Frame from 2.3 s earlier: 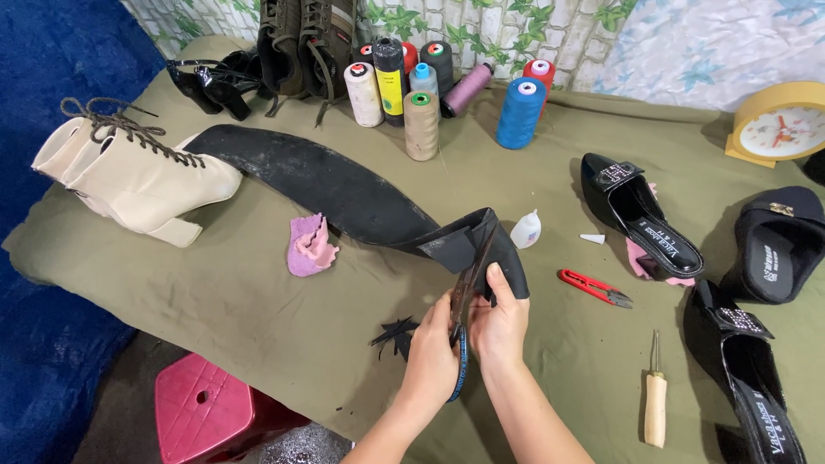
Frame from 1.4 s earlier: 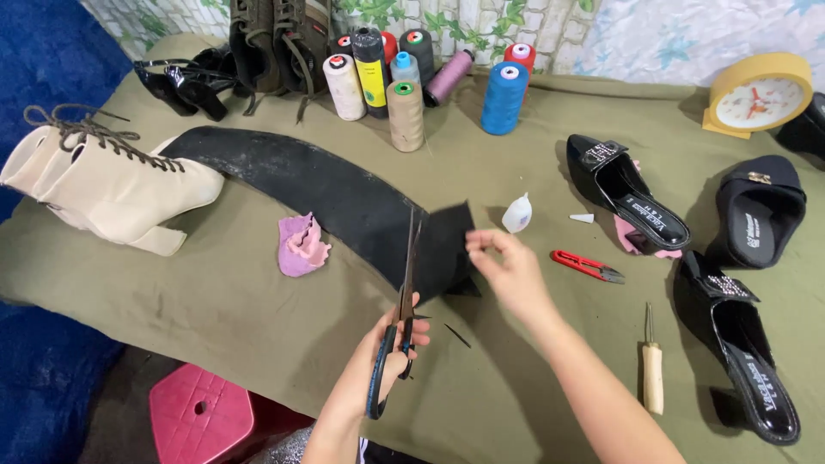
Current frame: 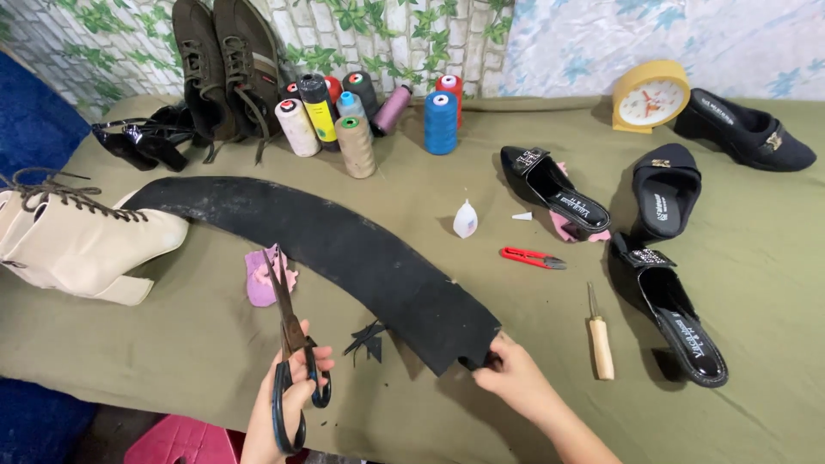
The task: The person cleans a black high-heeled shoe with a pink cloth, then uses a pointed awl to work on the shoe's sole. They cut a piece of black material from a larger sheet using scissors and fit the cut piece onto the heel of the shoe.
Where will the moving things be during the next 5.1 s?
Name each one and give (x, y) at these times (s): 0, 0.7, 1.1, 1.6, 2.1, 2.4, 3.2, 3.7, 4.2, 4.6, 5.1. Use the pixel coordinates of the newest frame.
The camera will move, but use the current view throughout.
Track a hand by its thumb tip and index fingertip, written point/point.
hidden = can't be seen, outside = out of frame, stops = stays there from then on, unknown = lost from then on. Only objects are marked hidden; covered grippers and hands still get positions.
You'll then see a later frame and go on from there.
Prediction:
large scissors with dark blue handles: (293, 339) (297, 365) (300, 353) (307, 314) stops
long black rubber sheet: (329, 242) (336, 238) (343, 229) stops
small black rubber heel piece: hidden (491, 354) (553, 331) (552, 305) (554, 294) (521, 297) (494, 280) (484, 280) (506, 282) (539, 283) (539, 287)
glossy black high-heeled mule: (552, 191) (552, 191) (552, 191) (552, 191) (552, 191) (552, 191) (590, 151) (549, 208) (526, 215) stops
left hand: (312, 378)/(306, 325) (313, 405)/(308, 351) (308, 375)/(283, 337) (313, 342)/(287, 305) (480, 313)/(488, 284) (514, 296)/(520, 280) (490, 286)/(493, 261) (481, 281)/(479, 262) (504, 279)/(507, 262) (529, 276)/(542, 264) (535, 275)/(548, 263)
right hand: (480, 373)/(470, 361) (484, 315)/(479, 306) (565, 323)/(573, 284) (569, 319)/(576, 293) (571, 308)/(582, 281) (552, 304)/(552, 286) (587, 216)/(588, 207) (566, 259)/(530, 258) (554, 263)/(524, 270) (549, 277)/(524, 274) (553, 275)/(533, 263)

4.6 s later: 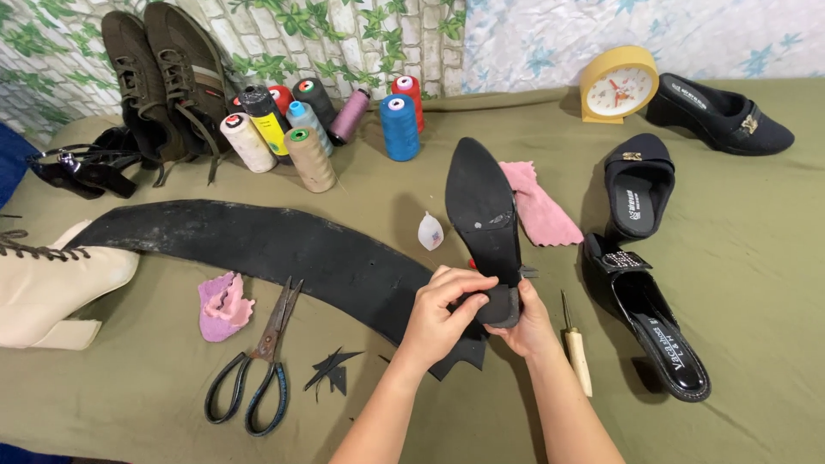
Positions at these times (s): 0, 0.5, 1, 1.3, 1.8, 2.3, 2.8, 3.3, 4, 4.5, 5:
small black rubber heel piece: (496, 305) (502, 306) (500, 310) (505, 317) (505, 309) (504, 319) (509, 330) (506, 318) (494, 323) (491, 339) (498, 321)
glossy black high-heeled mule: (483, 222) (486, 223) (487, 221) (503, 218) (496, 218) (498, 220) (521, 222) (515, 214) (504, 220) (519, 235) (544, 228)
left hand: (486, 298)/(497, 284) (491, 296)/(504, 283) (491, 299)/(502, 287) (495, 306)/(509, 294) (507, 324)/(509, 286) (509, 341)/(509, 304) (514, 350)/(512, 311) (515, 334)/(508, 295) (500, 336)/(497, 296) (481, 333)/(468, 282) (477, 305)/(484, 283)
right hand: (520, 286)/(494, 284) (519, 289)/(499, 275) (515, 290)/(497, 259) (521, 303)/(505, 261) (521, 287)/(504, 255) (525, 304)/(500, 265) (535, 321)/(506, 276) (529, 322)/(501, 258) (494, 318)/(493, 261) (492, 341)/(496, 274) (502, 319)/(505, 278)

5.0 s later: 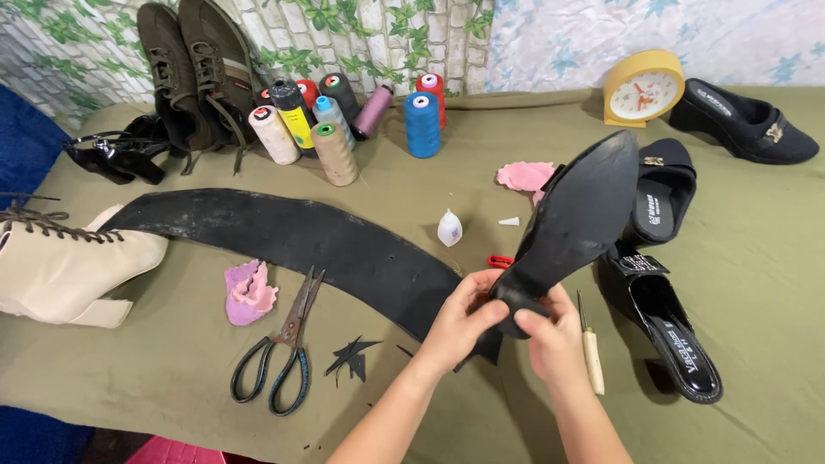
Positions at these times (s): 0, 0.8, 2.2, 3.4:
small black rubber heel piece: (518, 317) (644, 311) (505, 341) (502, 344)
glossy black high-heeled mule: (567, 229) (682, 248) (588, 242) (573, 241)
awl with wooden handle: (590, 348) (552, 383) (442, 404) (450, 406)
left hand: (499, 301)/(506, 280) (533, 386)/(564, 375) (464, 416)/(453, 402) (471, 409)/(462, 402)
right hand: (522, 315)/(525, 276) (649, 313)/(621, 272) (498, 336)/(527, 285) (502, 338)/(525, 287)

